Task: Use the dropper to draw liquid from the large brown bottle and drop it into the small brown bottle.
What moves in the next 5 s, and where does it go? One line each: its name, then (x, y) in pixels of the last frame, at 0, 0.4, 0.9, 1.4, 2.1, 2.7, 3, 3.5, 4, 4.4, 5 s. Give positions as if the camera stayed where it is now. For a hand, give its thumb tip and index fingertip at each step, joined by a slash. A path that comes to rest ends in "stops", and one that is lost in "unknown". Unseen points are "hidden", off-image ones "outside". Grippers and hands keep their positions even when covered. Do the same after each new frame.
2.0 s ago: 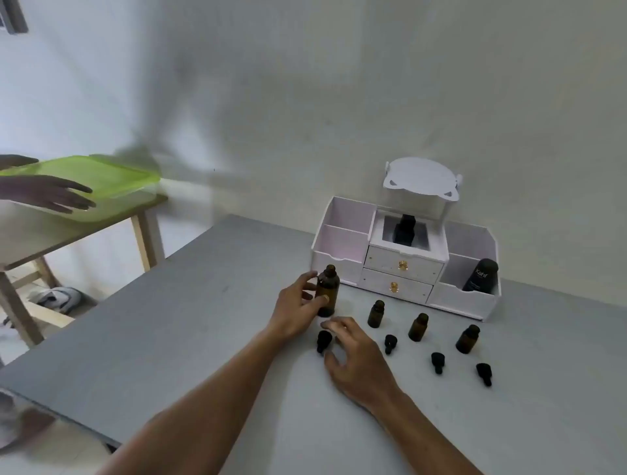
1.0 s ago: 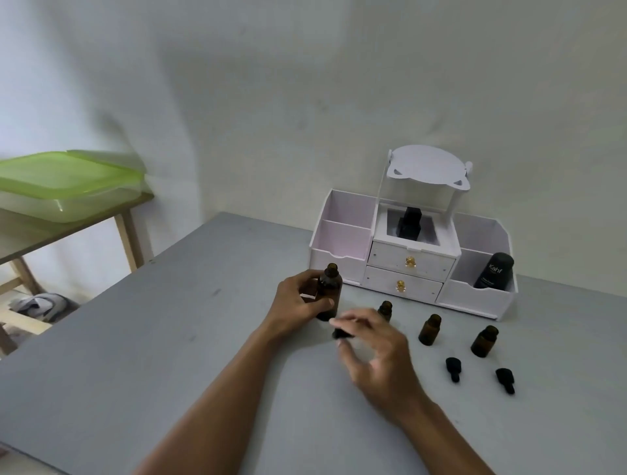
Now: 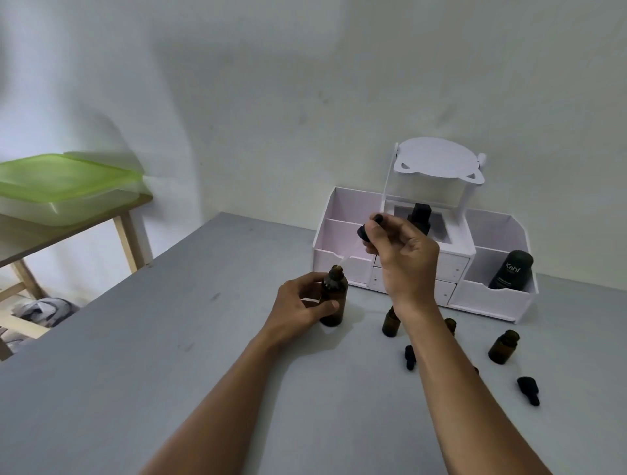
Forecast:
large dropper with black cap: (364, 233) (341, 255) (336, 273) (337, 272) (369, 200) (435, 246) (423, 256) (420, 259) (419, 262) (414, 265) (420, 255)
left hand: (333, 305)/(336, 281) (332, 303)/(336, 280) (335, 302)/(336, 279) (334, 302)/(335, 278) (329, 282)/(315, 247) (401, 322)/(382, 288) (398, 325)/(386, 298) (393, 327)/(392, 306) (394, 327)/(393, 307) (395, 326)/(393, 305) (398, 326)/(382, 288)
right hand: (372, 224)/(373, 218) (343, 243)/(341, 241) (339, 257)/(337, 253) (338, 256)/(338, 254) (373, 183)/(375, 173) (435, 231)/(437, 224) (422, 241)/(423, 237) (418, 244)/(420, 241) (416, 246)/(417, 244) (413, 250)/(413, 248) (418, 239)/(420, 238)

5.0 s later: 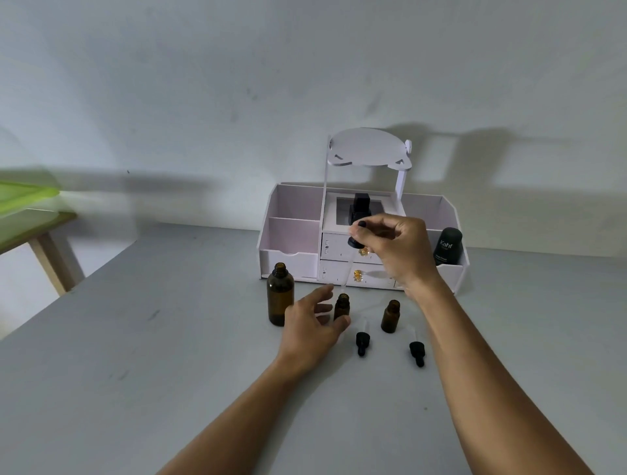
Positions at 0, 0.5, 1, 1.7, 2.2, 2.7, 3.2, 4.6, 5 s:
large dropper with black cap: (357, 242) (333, 210) (310, 222) (279, 271) (280, 269) (280, 263) (306, 203) (356, 249) (356, 250)
left hand: (347, 314)/(330, 280) (278, 274)/(266, 257) (279, 305)/(278, 271) (283, 303)/(282, 279) (283, 303)/(282, 278) (283, 304)/(282, 279) (283, 276)/(277, 265) (342, 314)/(340, 295) (342, 314)/(340, 294)
right hand: (353, 227)/(355, 226) (336, 195)/(334, 192) (312, 210)/(312, 207) (276, 254)/(276, 251) (278, 252)/(278, 251) (276, 246)/(276, 245) (304, 187)/(304, 182) (353, 234)/(352, 232) (354, 236)/(355, 232)

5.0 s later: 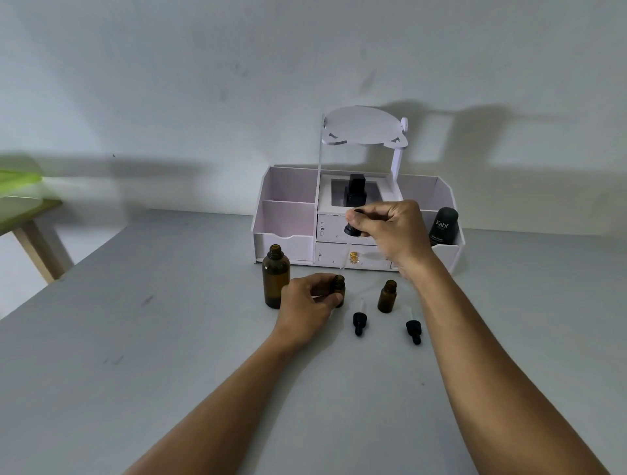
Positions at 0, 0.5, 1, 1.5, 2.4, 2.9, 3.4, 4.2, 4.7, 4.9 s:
large dropper with black cap: (353, 230) (348, 233) (364, 201) (322, 188) (274, 252) (274, 251) (276, 231) (361, 195) (357, 224) (354, 226)
left hand: (339, 295)/(336, 275) (338, 295)/(336, 275) (331, 294)/(322, 262) (263, 260)/(249, 229) (276, 289)/(276, 261) (278, 287)/(276, 258) (276, 279)/(273, 254) (337, 289)/(325, 262) (348, 296)/(335, 268) (345, 298)/(335, 271)
right hand: (350, 215)/(351, 212) (344, 219)/(343, 217) (362, 184)/(363, 177) (326, 173)/(325, 172) (268, 235)/(268, 232) (269, 234)/(269, 234) (270, 219)/(272, 217) (359, 177)/(359, 175) (352, 208)/(352, 206) (349, 210)/(350, 208)

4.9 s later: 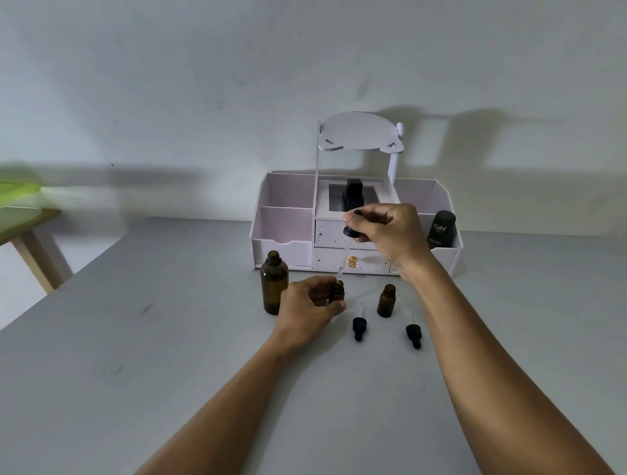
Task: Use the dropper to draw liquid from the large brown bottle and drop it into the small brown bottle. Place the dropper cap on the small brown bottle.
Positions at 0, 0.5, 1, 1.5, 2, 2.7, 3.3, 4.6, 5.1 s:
large dropper with black cap: (352, 231) (352, 236) (349, 238) (343, 199) (301, 208) (274, 258) stops
small black dropper cap: (360, 325) (360, 325) (360, 325) (360, 325) (360, 325) (360, 325) (360, 325) (341, 274) (337, 282)
left hand: (345, 304)/(334, 276) (339, 302)/(336, 280) (339, 303)/(335, 279) (330, 303)/(326, 291) (274, 283)/(260, 250) (275, 291)/(270, 262) (322, 294)/(323, 282) (341, 303)/(338, 280) (340, 303)/(340, 282)
right hand: (347, 215)/(347, 213) (347, 219)/(348, 222) (343, 223)/(344, 221) (340, 182)/(341, 178) (299, 194)/(301, 192) (266, 250)/(269, 236) (357, 292)/(333, 281) (337, 276)/(338, 267) (340, 283)/(334, 268)

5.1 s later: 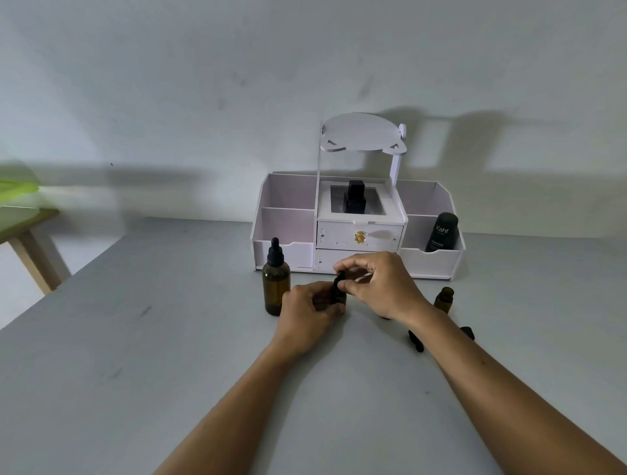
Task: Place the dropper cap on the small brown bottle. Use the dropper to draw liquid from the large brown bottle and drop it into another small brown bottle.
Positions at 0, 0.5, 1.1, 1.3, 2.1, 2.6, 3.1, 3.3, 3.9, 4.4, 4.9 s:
large dropper with black cap: (275, 257) (275, 257) (275, 257) (275, 257) (275, 257) (275, 257) (275, 257) (275, 257) (276, 259) (276, 258) (276, 231)
left hand: (341, 305)/(341, 283) (341, 305)/(341, 284) (341, 306)/(342, 284) (341, 305)/(342, 285) (340, 305)/(340, 285) (338, 310)/(327, 282) (272, 276)/(263, 280) (280, 292)/(261, 257) (277, 297)/(273, 269) stops
right hand: (341, 285)/(336, 269) (335, 282)/(339, 266) (335, 282)/(341, 272) (339, 285)/(337, 271) (339, 284)/(338, 273) (340, 271)/(342, 255) (284, 236)/(288, 223) (271, 240)/(275, 228) (268, 243)/(271, 242) (269, 242)/(270, 240) (269, 219)/(270, 220)

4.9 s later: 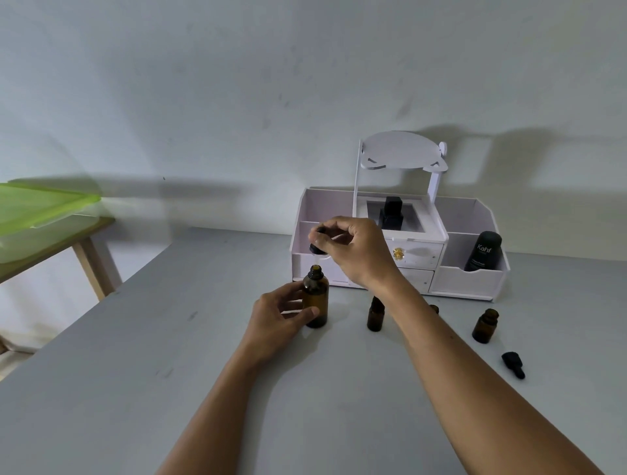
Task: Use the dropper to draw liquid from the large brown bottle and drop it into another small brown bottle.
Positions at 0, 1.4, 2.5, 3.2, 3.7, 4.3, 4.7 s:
large dropper with black cap: (318, 246) (460, 251) (452, 260) (460, 233) (390, 212) (339, 226) (316, 261)
left hand: (315, 310)/(311, 282) (439, 329)/(425, 300) (432, 327)/(430, 307) (429, 331)/(415, 301) (321, 287)/(307, 267) (320, 306)/(314, 275) (320, 306)/(314, 276)
right hand: (313, 234)/(314, 235) (459, 237)/(458, 232) (450, 246)/(451, 243) (460, 217)/(459, 215) (394, 197)/(392, 195) (340, 214)/(339, 213) (311, 248)/(311, 249)

